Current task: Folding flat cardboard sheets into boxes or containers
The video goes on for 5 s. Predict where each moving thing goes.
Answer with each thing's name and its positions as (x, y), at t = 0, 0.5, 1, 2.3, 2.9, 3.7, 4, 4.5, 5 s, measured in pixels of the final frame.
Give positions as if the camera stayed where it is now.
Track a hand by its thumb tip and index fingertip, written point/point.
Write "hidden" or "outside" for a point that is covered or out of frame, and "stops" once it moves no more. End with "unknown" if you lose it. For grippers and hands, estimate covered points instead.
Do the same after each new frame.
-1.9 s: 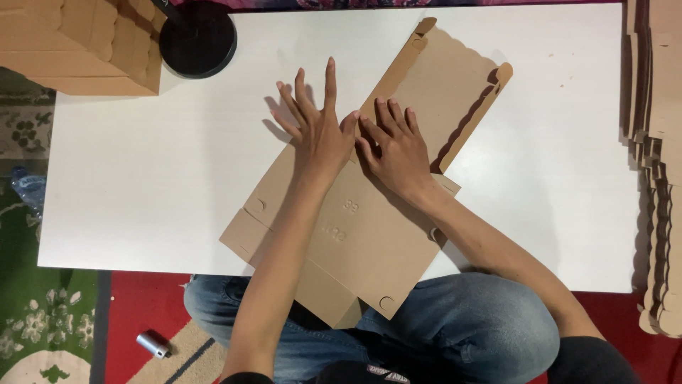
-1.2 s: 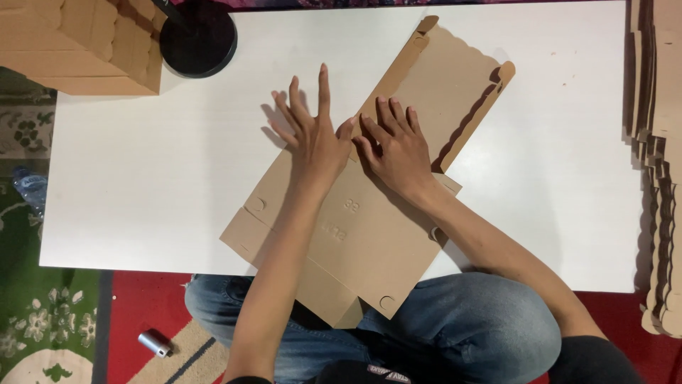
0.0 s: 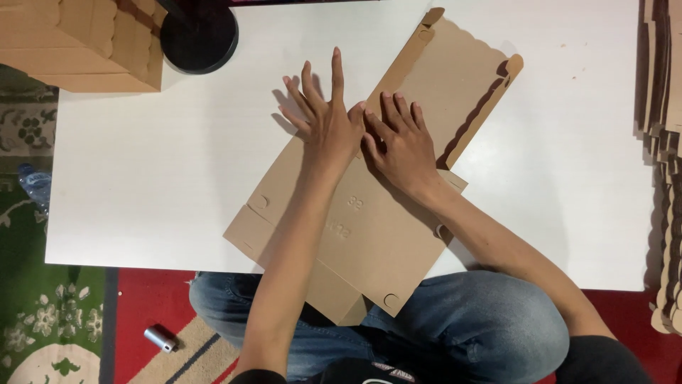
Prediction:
left hand: (361, 102)/(335, 53) (359, 109)/(330, 60) (350, 119)/(319, 79) (360, 111)/(331, 65) (353, 116)/(331, 72) (359, 105)/(339, 51) (343, 136)/(314, 90) (349, 121)/(327, 74) (358, 104)/(338, 56)

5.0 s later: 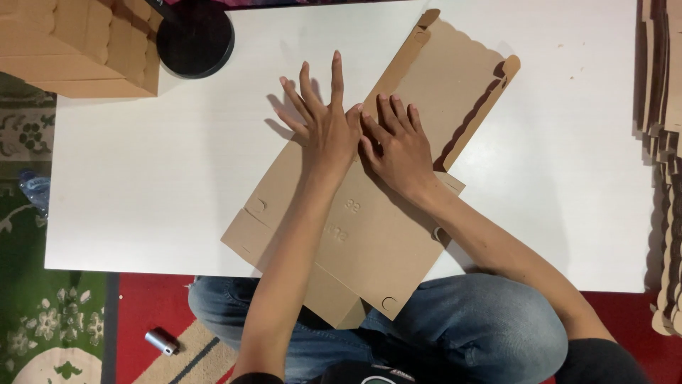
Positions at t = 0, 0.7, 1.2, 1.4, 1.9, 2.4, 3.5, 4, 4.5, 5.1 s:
left hand: (357, 106)/(336, 59) (356, 110)/(334, 63) (354, 110)/(337, 56) (351, 118)/(330, 71) (354, 110)/(333, 61) (356, 115)/(332, 67) (340, 138)/(316, 93) (344, 128)/(324, 84) (355, 110)/(332, 64) (354, 109)/(327, 64)

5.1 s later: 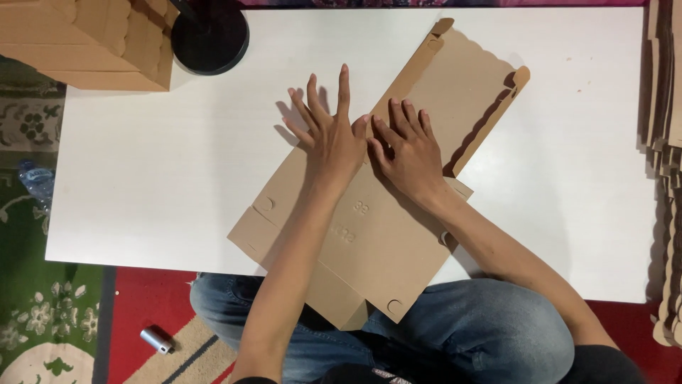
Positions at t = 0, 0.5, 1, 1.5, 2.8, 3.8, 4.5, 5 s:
flat brown cardboard box blank: (384, 186) (383, 186) (380, 184) (381, 185) (382, 180) (369, 185) (379, 188) (376, 187)
left hand: (366, 114)/(343, 68) (369, 115)/(342, 66) (352, 141)/(316, 93) (362, 120)/(335, 73) (374, 158)/(367, 129) (371, 143)/(350, 125) (357, 120)/(364, 109) (355, 135)/(357, 115)
right hand: (370, 140)/(374, 118) (371, 139)/(374, 118) (368, 139)/(375, 119) (370, 140)/(375, 118) (372, 138)/(375, 117) (418, 169)/(415, 137) (426, 165)/(432, 132) (420, 159)/(432, 124)

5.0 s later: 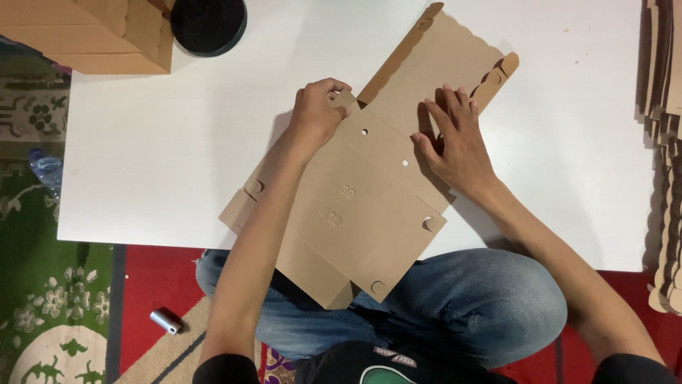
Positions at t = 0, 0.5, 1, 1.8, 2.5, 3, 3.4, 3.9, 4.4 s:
flat brown cardboard box blank: (370, 165) (345, 165) (344, 167) (343, 168) (330, 168) stops
left hand: (348, 112)/(350, 92) (373, 143)/(360, 111) (371, 138)/(344, 103) (366, 137)/(345, 104) (376, 142)/(364, 109) (382, 137)/(372, 108) (385, 137)/(369, 108) (387, 139)/(362, 98) (387, 140)/(365, 100)
right hand: (413, 136)/(426, 100) (381, 122)/(378, 88) (358, 123)/(346, 100) (361, 116)/(352, 79) (397, 99)/(400, 59) (380, 127)/(390, 77) (381, 122)/(392, 83) (387, 115)/(402, 68) (387, 112)/(424, 61)

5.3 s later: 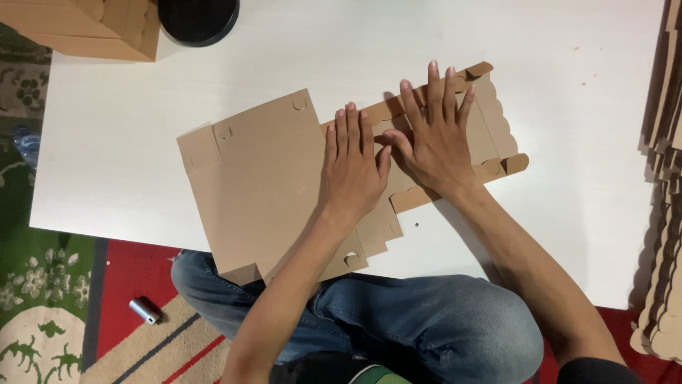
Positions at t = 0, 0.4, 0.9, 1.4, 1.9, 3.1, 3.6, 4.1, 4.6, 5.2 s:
left hand: (389, 150)/(366, 115) (389, 148)/(366, 104) (399, 149)/(382, 100) (412, 128)/(401, 88) (405, 123)/(392, 79) (373, 143)/(356, 106) (383, 139)/(367, 106) (394, 138)/(383, 102) (396, 138)/(393, 100) (395, 138)/(380, 102)
right hand: (386, 130)/(400, 81) (383, 135)/(403, 92) (396, 125)/(428, 86) (419, 110)/(438, 79) (407, 121)/(414, 90) (383, 134)/(372, 102) (404, 119)/(398, 85) (421, 108)/(424, 73) (421, 109)/(422, 77) (414, 109)/(413, 76)

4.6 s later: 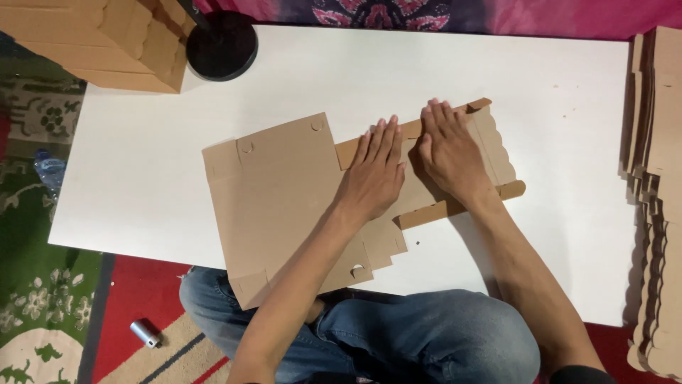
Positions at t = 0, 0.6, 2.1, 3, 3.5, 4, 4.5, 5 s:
left hand: (404, 163)/(400, 128) (403, 163)/(388, 130) (394, 175)/(378, 140) (399, 169)/(383, 132) (404, 171)/(384, 141) (418, 164)/(390, 129) (424, 166)/(397, 127) (412, 159)/(390, 126)
right hand: (426, 137)/(426, 108) (419, 137)/(418, 107) (392, 160)/(398, 113) (410, 148)/(427, 112) (422, 138)/(445, 100) (413, 144)/(433, 112) (414, 147)/(433, 114) (410, 148)/(422, 113)

